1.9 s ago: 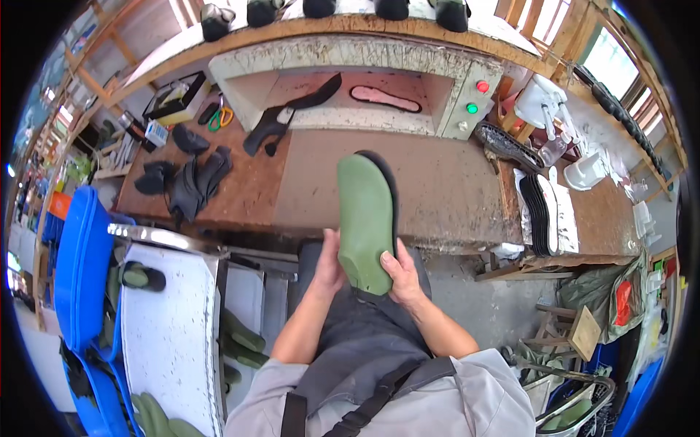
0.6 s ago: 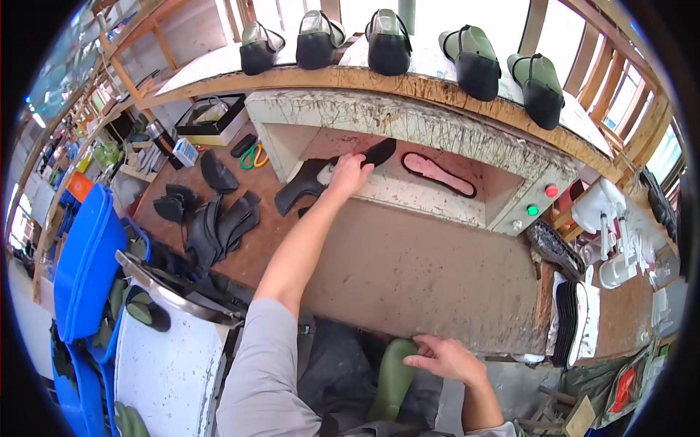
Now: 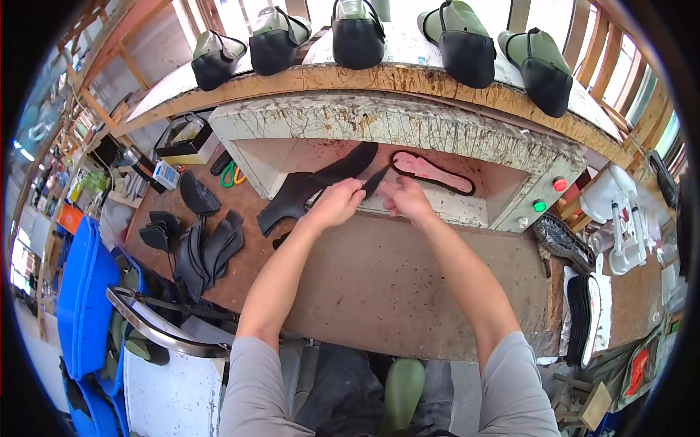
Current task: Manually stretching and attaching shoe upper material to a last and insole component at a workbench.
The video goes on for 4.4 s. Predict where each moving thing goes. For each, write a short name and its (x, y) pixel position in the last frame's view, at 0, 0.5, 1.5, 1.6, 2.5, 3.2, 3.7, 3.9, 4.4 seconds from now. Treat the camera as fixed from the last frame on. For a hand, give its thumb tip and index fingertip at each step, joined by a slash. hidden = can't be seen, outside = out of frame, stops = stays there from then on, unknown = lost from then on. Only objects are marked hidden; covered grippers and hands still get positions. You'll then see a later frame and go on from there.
black leather upper with thin strap: (287, 201) (287, 201) (472, 355) (483, 368) (373, 378) (407, 384) (372, 375) (400, 388) (395, 416)
black leather heel piece: (375, 181) (365, 224) (543, 349) (561, 364) outside (398, 407) (388, 416) (384, 420) (373, 430)
left hand: (361, 194)/(355, 193) (354, 219)/(352, 215) (408, 282)/(402, 271) (411, 335)/(404, 331) (346, 402)/(356, 382) (371, 407)/(377, 378) (361, 390)/(351, 393) (380, 401)/(364, 401) (369, 401)/(379, 385)
right hand: (382, 183)/(385, 189) (365, 247)/(365, 233) (486, 358)/(494, 326) (494, 353)/(502, 320) (443, 404)/(431, 363) (510, 211)/(504, 220) (506, 223)/(503, 230) (464, 338)/(447, 332) (418, 401)/(414, 401)

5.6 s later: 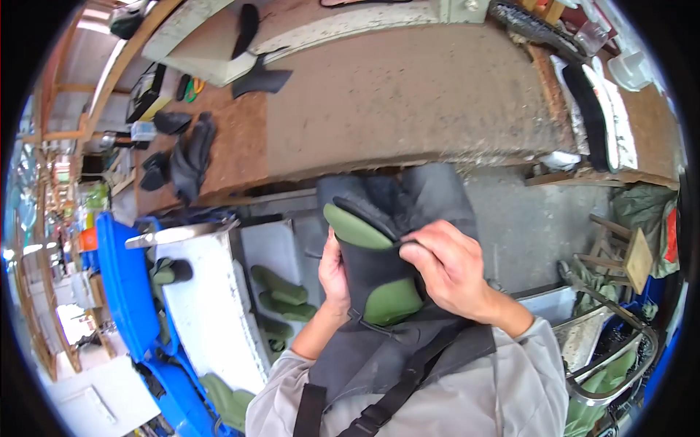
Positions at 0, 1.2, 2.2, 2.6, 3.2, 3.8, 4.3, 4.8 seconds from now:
green shoe last with insole: (374, 262) (357, 300) (414, 266) (441, 297) (444, 314) (452, 294) (450, 303) (445, 312)
black leather upper with thin strap: (370, 262) (371, 330) (409, 285) (417, 316) (415, 329) (443, 294) (434, 307) (416, 331)
black leather heel piece: hidden hidden (353, 273) hidden hidden (343, 291) stops
left hand: (331, 232)/(354, 214) (324, 291)/(358, 267) (363, 263)/(380, 247) (407, 295)/(405, 285) (421, 303)/(421, 297) (424, 282)/(434, 271) (419, 282)/(423, 285) (415, 303)/(435, 230)
right hand: (405, 246)/(412, 237) (389, 323)/(398, 302) (383, 255)/(392, 229) (441, 318)/(438, 274) (447, 344)/(439, 291) (475, 308)/(470, 267) (455, 325)/(459, 287) (434, 358)/(436, 301)

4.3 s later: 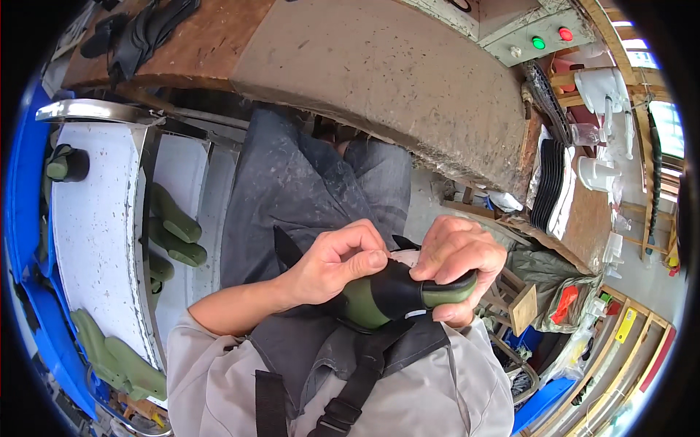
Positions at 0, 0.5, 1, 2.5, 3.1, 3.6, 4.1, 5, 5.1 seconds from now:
green shoe last with insole: (394, 291) (395, 302) (390, 286) (307, 272) (316, 247) (342, 240) (379, 173) (337, 189) (340, 191)
black leather upper with thin strap: (396, 292) (379, 315) (370, 286) (325, 303) (320, 255) (300, 268) (378, 125) (308, 145) hidden
black leather heel piece: (287, 247) (288, 241) hidden hidden hidden hidden (223, 247) (322, 294) (350, 270)
left hand: (379, 260)/(376, 264) (382, 283)/(404, 213) (366, 277)/(355, 209) (293, 304)/(310, 243) (300, 249)/(316, 198) (330, 153)/(353, 178) (150, 204)/(248, 199) (228, 232)/(327, 232) (258, 238)/(344, 210)
right hand: (422, 316)/(442, 278) (400, 347)/(438, 288) (386, 300)/(404, 251) (355, 290)/(317, 206) (331, 207)/(326, 161) (362, 230)/(381, 233) (358, 187)/(402, 147) (308, 232)/(352, 175) (305, 236)/(345, 177)

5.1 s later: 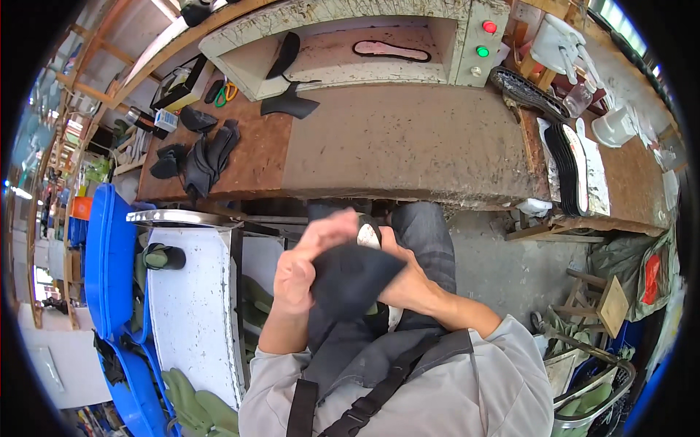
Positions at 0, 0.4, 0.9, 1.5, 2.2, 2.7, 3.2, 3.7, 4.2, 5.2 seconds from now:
green shoe last with insole: (370, 246) (373, 269) (369, 271) (367, 284) (374, 302) (385, 295) (386, 293) (387, 286) (371, 281) (371, 274)
black leather heel piece: (354, 279) (351, 240) (356, 245) (355, 254) (377, 287) (378, 263) (381, 261) (375, 255) (358, 244) (361, 238)
left hand: (294, 260)/(349, 247) (334, 207)/(342, 206) (345, 217)/(371, 229) (339, 226)/(371, 237) (357, 257)/(389, 262) (359, 236)/(387, 245) (370, 237)/(393, 246) (369, 231)/(386, 242) (340, 222)/(367, 235) (339, 213)/(371, 228)
right hand: (350, 281)/(375, 236) (356, 284)/(384, 236) (354, 290)/(387, 245) (370, 309)/(399, 257) (375, 316)/(391, 265) (376, 288)/(395, 258) (379, 279)/(401, 252) (381, 274)/(378, 255) (388, 282)/(393, 260) (406, 298)/(399, 269)

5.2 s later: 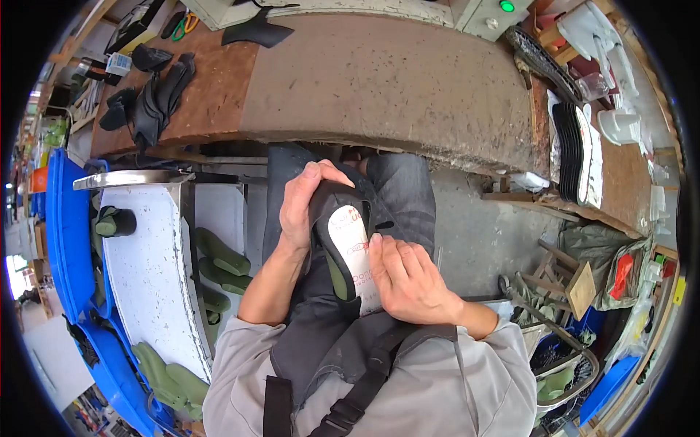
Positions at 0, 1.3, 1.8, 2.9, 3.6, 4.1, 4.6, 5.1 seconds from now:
green shoe last with insole: (348, 246) (367, 239) (369, 242) (359, 263) (364, 260) (359, 260) (343, 262) (349, 276)
black leather upper with thin strap: (350, 309) (361, 303) (362, 307) (351, 320) (354, 317) (353, 320) (340, 322) (341, 324)
black leather heel piece: (337, 200) (373, 199) (373, 206) (350, 222) (355, 218) (349, 214) (329, 215) (339, 234)
left hand: (311, 167)/(349, 187) (348, 168)/(368, 177) (350, 181)/(370, 178) (327, 230)/(354, 196) (333, 239)/(357, 195) (335, 248)/(342, 186) (324, 253)/(333, 188) (323, 246)/(355, 220)
right hand: (387, 274)/(382, 241) (361, 256)/(384, 264) (368, 265)/(389, 273) (350, 286)/(343, 217) (353, 283)/(351, 215) (349, 280)/(342, 214) (329, 280)/(337, 216) (368, 229)/(339, 178)

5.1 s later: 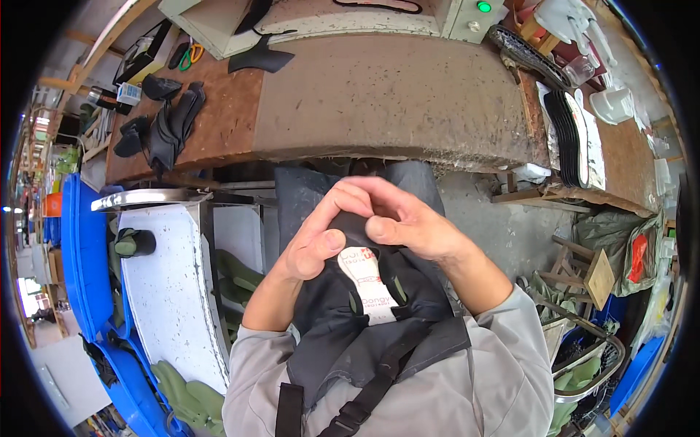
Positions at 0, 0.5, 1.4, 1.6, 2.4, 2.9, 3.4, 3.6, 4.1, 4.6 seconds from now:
green shoe last with insole: (364, 271) (370, 269) (380, 263) (381, 262) (404, 152) (385, 196) (352, 213) (352, 229) (353, 234) (330, 227)
black leather upper with thin strap: (360, 318) (366, 317) hidden hidden hidden (394, 157) (346, 189) (347, 201) (349, 214) (323, 181)
black leather heel piece: (352, 232) (359, 228) (369, 229) (377, 236) (405, 177) (391, 247) (380, 288) (376, 295) (366, 289) (356, 283)
left hand: (338, 242)/(367, 218) (367, 239)/(381, 223) (379, 290)/(382, 194) (378, 300)/(376, 197) (422, 132)/(425, 127) (359, 165)/(400, 166) (307, 216)/(377, 196) (330, 223)/(378, 218) (336, 230)/(375, 226) (286, 190)/(354, 191)
right hand: (378, 222)/(349, 183) (377, 245)/(356, 195) (392, 243)/(381, 177) (376, 310)/(386, 211) (387, 180)/(409, 111) (403, 218)/(401, 171) (405, 267)/(403, 199) (402, 281)/(403, 227) (377, 283)/(365, 267) (379, 263)/(373, 250)

